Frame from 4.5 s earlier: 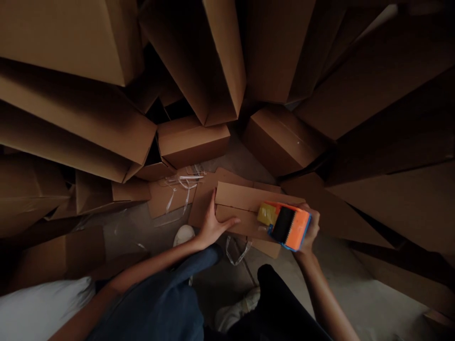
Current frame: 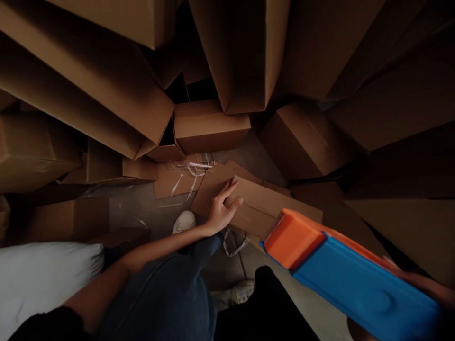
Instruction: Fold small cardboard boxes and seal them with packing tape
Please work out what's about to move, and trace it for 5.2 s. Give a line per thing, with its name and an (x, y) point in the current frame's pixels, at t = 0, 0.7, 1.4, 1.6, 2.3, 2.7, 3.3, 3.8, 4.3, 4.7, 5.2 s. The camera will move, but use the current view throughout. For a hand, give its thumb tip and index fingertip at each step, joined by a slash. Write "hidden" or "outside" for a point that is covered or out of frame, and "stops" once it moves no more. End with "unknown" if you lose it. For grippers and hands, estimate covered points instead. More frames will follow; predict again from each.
left hand: (243, 199)/(239, 181) (243, 200)/(241, 179) (255, 220)/(241, 177) (255, 220)/(240, 176) (253, 219)/(241, 176) (234, 191)/(230, 174) (242, 191)/(238, 178) (237, 186)/(239, 180) (236, 190)/(237, 180) (235, 196)/(237, 183) (231, 200)/(237, 184)

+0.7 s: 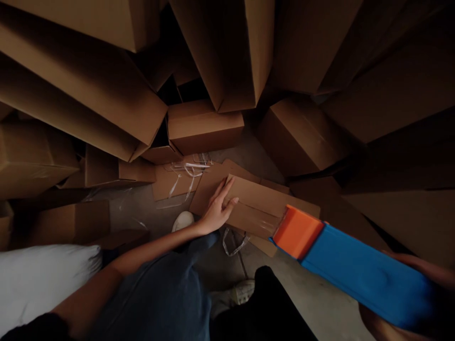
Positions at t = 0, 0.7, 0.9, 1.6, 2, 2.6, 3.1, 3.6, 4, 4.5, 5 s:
left hand: (236, 199)/(234, 177) (249, 218)/(234, 175) (249, 218)/(233, 174) (247, 217)/(233, 174) (227, 189)/(224, 173) (235, 189)/(232, 176) (229, 184)/(233, 179) (229, 189)/(231, 179) (229, 195)/(232, 182) (225, 199)/(232, 183) (230, 196)/(234, 181)

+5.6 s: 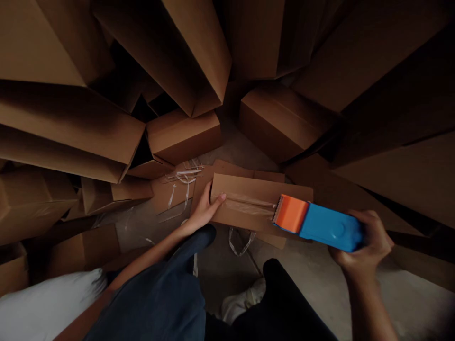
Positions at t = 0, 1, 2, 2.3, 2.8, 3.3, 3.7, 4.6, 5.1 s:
orange and blue tape dispenser: (317, 223) (317, 222) (320, 211) (320, 213) (319, 221) (315, 220) (313, 218) stops
left hand: (225, 193)/(219, 178) (233, 196)/(218, 181) (216, 185)/(216, 179) (227, 190)/(218, 179) (232, 197)/(218, 179) (233, 197)/(219, 179) (234, 197)/(213, 170) (258, 176)/(257, 150) (260, 177)/(261, 152)
right hand: (331, 233)/(338, 216) (329, 233)/(339, 217) (343, 224)/(342, 201) (340, 225)/(340, 203) (342, 231)/(338, 209) (339, 230)/(334, 208) (338, 230)/(334, 206) (337, 232)/(331, 204) (334, 228)/(329, 205)

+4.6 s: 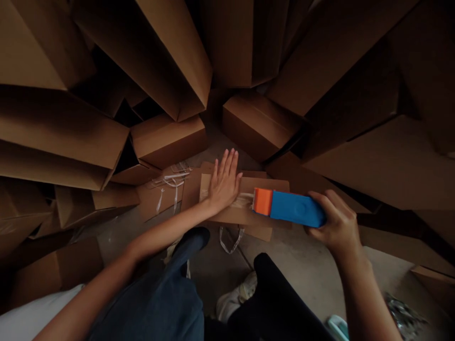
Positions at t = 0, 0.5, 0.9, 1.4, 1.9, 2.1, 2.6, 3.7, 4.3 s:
orange and blue tape dispenser: (288, 207) (288, 206) (287, 207) (290, 208) (288, 206) (288, 205) (288, 206) (253, 208) (254, 206)
small cardboard box: (245, 201) (245, 199) (245, 201) (245, 204) (245, 202) (245, 201) (244, 202) (218, 201) (217, 200)
left hand: (243, 174)/(240, 150) (245, 175)/(244, 152) (244, 177)/(251, 161) (217, 157)/(224, 145) (231, 171)/(244, 159) (228, 162)/(237, 154) (232, 230)/(239, 176) (223, 169)/(228, 155) (222, 168)/(225, 162)
right hand: (309, 217)/(303, 193) (307, 214)/(302, 194) (307, 214)/(301, 194) (310, 219)/(305, 195) (306, 217)/(302, 194) (306, 215)/(302, 193) (308, 217)/(302, 194) (274, 220)/(269, 198) (278, 214)/(268, 195)

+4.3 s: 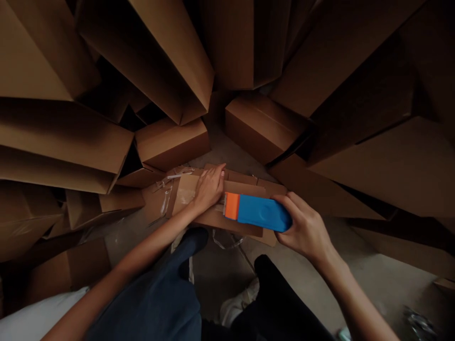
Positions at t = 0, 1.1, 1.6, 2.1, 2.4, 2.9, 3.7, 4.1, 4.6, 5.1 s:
orange and blue tape dispenser: (256, 211) hidden (350, 235) (322, 226) (296, 219) (286, 221) (290, 226) (279, 199) (271, 201) (271, 201)
left hand: (224, 172)/(227, 166) (225, 172)/(229, 169) (226, 172)/(229, 171) (227, 173)/(230, 173) (228, 174)/(229, 176) (231, 175)/(229, 180) (237, 176)/(232, 181) (235, 175)/(230, 181) (233, 175)/(229, 180) (231, 175)/(231, 179)

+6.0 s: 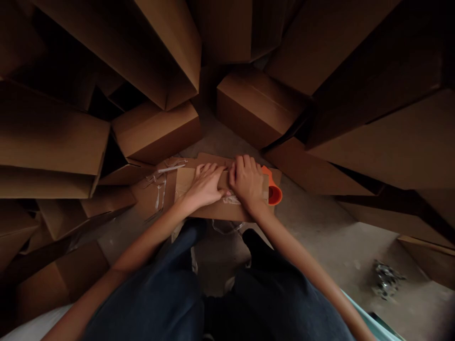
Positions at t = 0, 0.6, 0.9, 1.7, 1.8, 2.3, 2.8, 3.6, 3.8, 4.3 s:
small cardboard box: (222, 195) (220, 195) (221, 196) (221, 196) (221, 196) (218, 197) (220, 197) (229, 203) (225, 199) (221, 196)
left hand: (229, 188)/(227, 170) (228, 192)/(227, 166) (233, 194)/(228, 166) (212, 179)/(218, 152) (209, 180)/(214, 150) (210, 177)/(214, 156) (213, 177)/(219, 162) (225, 178)/(221, 162) stops
right hand: (234, 165)/(233, 163) (288, 155)/(291, 137) (241, 168)/(239, 150) (222, 175)/(215, 155) (221, 175)/(214, 158) (277, 163)/(297, 132) (300, 159)/(327, 125) (279, 170)/(280, 150) (286, 162)/(282, 149) (271, 170)/(258, 165)

